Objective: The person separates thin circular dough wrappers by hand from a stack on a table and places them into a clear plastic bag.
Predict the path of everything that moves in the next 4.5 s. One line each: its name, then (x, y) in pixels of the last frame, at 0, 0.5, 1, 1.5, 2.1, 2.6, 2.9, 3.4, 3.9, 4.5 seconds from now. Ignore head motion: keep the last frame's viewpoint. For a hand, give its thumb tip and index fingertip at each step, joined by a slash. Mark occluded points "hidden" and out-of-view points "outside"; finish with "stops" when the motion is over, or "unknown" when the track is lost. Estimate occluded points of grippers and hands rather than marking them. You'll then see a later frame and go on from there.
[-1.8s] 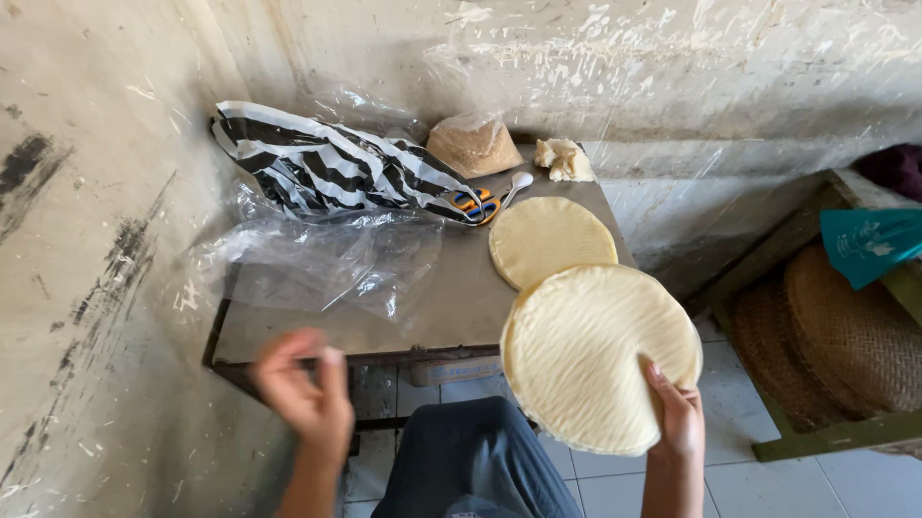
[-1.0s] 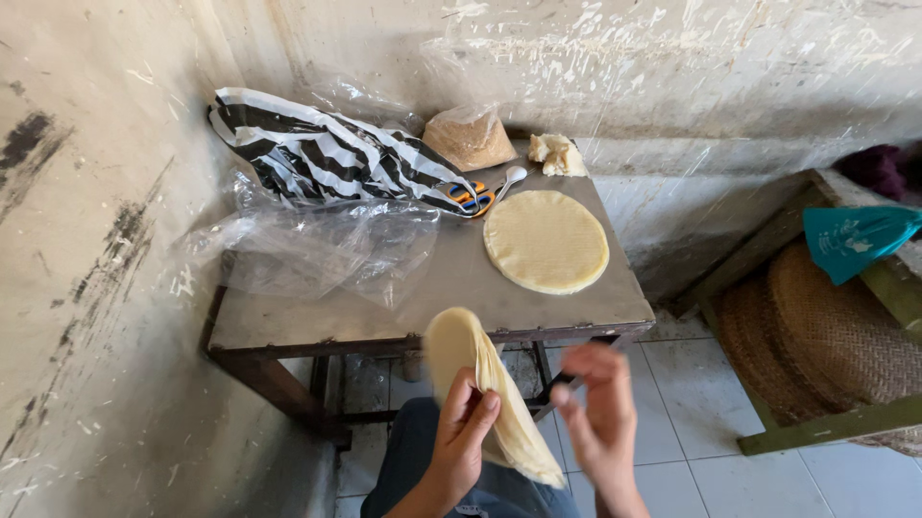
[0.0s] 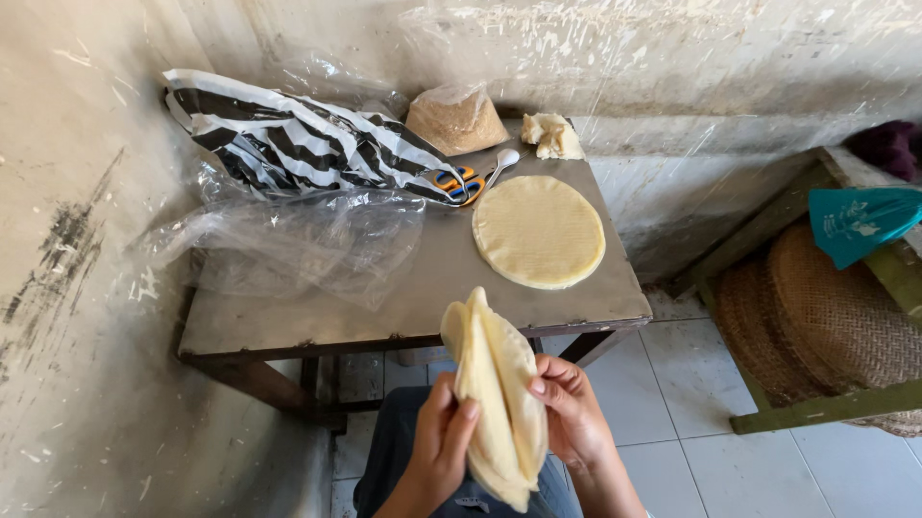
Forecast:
stack of round dough wrappers: (493, 396) (490, 400) (476, 407) (438, 400) (407, 414) (406, 412) (417, 411) (430, 405) (453, 404) (477, 408)
thin round dough wrapper: hidden hidden (511, 403) (585, 320) (612, 197) (535, 233) (536, 234) (532, 232) (526, 226) (526, 226)
left hand: (469, 401)/(477, 394) (505, 407)/(491, 407) (451, 414)/(450, 413) (346, 415)/(373, 364) (362, 421)/(371, 382) (369, 417)/(375, 377) (379, 414)/(384, 378) (391, 409)/(398, 372) (422, 381)/(432, 371) (466, 401)/(473, 395)
right hand: (537, 377)/(528, 383) (524, 402)/(517, 407) (531, 359)/(514, 363) (648, 249)/(640, 254) (605, 128)/(611, 126) (559, 193)/(565, 192) (569, 198)/(575, 197) (567, 210)/(577, 190) (528, 294)/(523, 273) (524, 387)/(507, 369)

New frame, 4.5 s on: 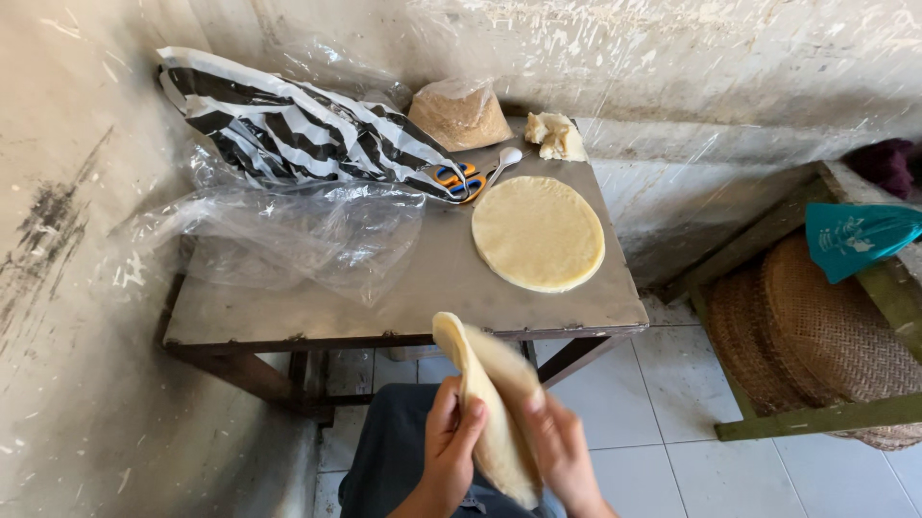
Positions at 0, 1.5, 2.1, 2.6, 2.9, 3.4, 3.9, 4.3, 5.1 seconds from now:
stack of round dough wrappers: (483, 413) (393, 420) (406, 407) (437, 395) (476, 399) (561, 386) (529, 188) (518, 112) (519, 101)
thin round dough wrapper: (511, 381) (559, 245) (539, 238) (542, 238) (554, 238) stops
left hand: (472, 405)/(480, 400) (311, 410)/(346, 370) (313, 406)/(353, 367) (349, 399)/(408, 344) (395, 377)/(479, 332) (391, 388)/(482, 345) (466, 212)/(514, 189) (447, 131)/(506, 117) (442, 138)/(502, 128)
right hand: (530, 394)/(513, 374) (582, 174)/(573, 169) (555, 192)/(556, 185) (565, 187)/(577, 165) (579, 337)/(559, 305) (617, 323)/(609, 291) (563, 139)/(563, 119) (508, 142)/(509, 125) (478, 185)/(496, 163)

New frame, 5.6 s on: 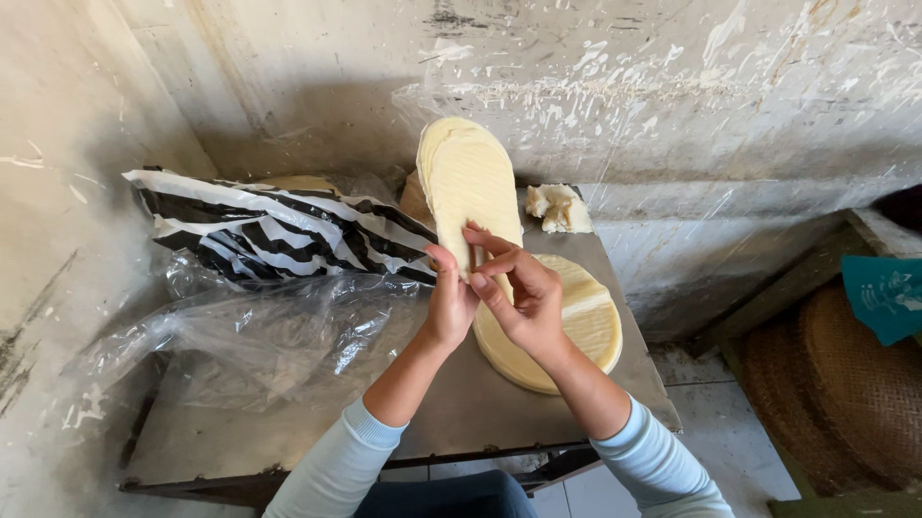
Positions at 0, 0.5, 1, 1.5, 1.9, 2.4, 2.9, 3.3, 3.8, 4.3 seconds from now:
stack of round dough wrappers: (470, 206) (467, 209) (471, 206) (482, 215) (463, 218) (482, 222) (405, 204) (397, 202) (402, 211) (423, 211)
thin round dough wrapper: hidden hidden (478, 267) (487, 264) (512, 233) (512, 281) (577, 217) (619, 299) (541, 327) (541, 323)
left hand: (427, 252)/(478, 222) (433, 249)/(467, 207) (457, 257)/(475, 231) (462, 243)/(470, 203) (426, 226)/(442, 211) (445, 232)/(463, 204) (329, 218)/(352, 178) (336, 214)/(356, 180) (347, 215)/(367, 182) (372, 214)/(394, 185)
right hand: (475, 280)/(480, 276) (474, 277)/(471, 272) (503, 241)/(495, 237) (491, 249)/(497, 245) (544, 205)/(538, 207) (519, 219)/(524, 211) (633, 190)/(631, 193) (619, 239)/(613, 236) (565, 274)/(570, 274) (558, 266)/(575, 241)

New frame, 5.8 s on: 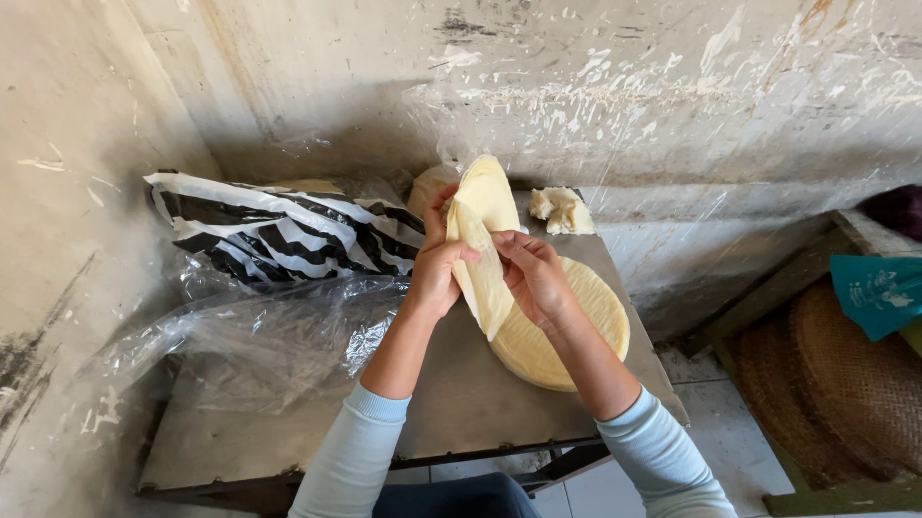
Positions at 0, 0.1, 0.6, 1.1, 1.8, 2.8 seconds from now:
stack of round dough wrappers: (483, 237) (482, 238) (485, 240) (492, 238) (475, 233) (502, 243)
thin round dough wrapper: hidden hidden hidden hidden (519, 208) (553, 271)
left hand: (472, 255)/(454, 185) (472, 245)/(451, 184) (488, 241)/(458, 169) (491, 235)/(468, 172) (416, 201)/(430, 172) (445, 202)/(466, 178)
right hand: (503, 240)/(489, 239) (500, 243)/(487, 240) (504, 234)/(494, 238) (484, 262)/(482, 251) (601, 210)/(608, 204) (550, 248)/(574, 209)

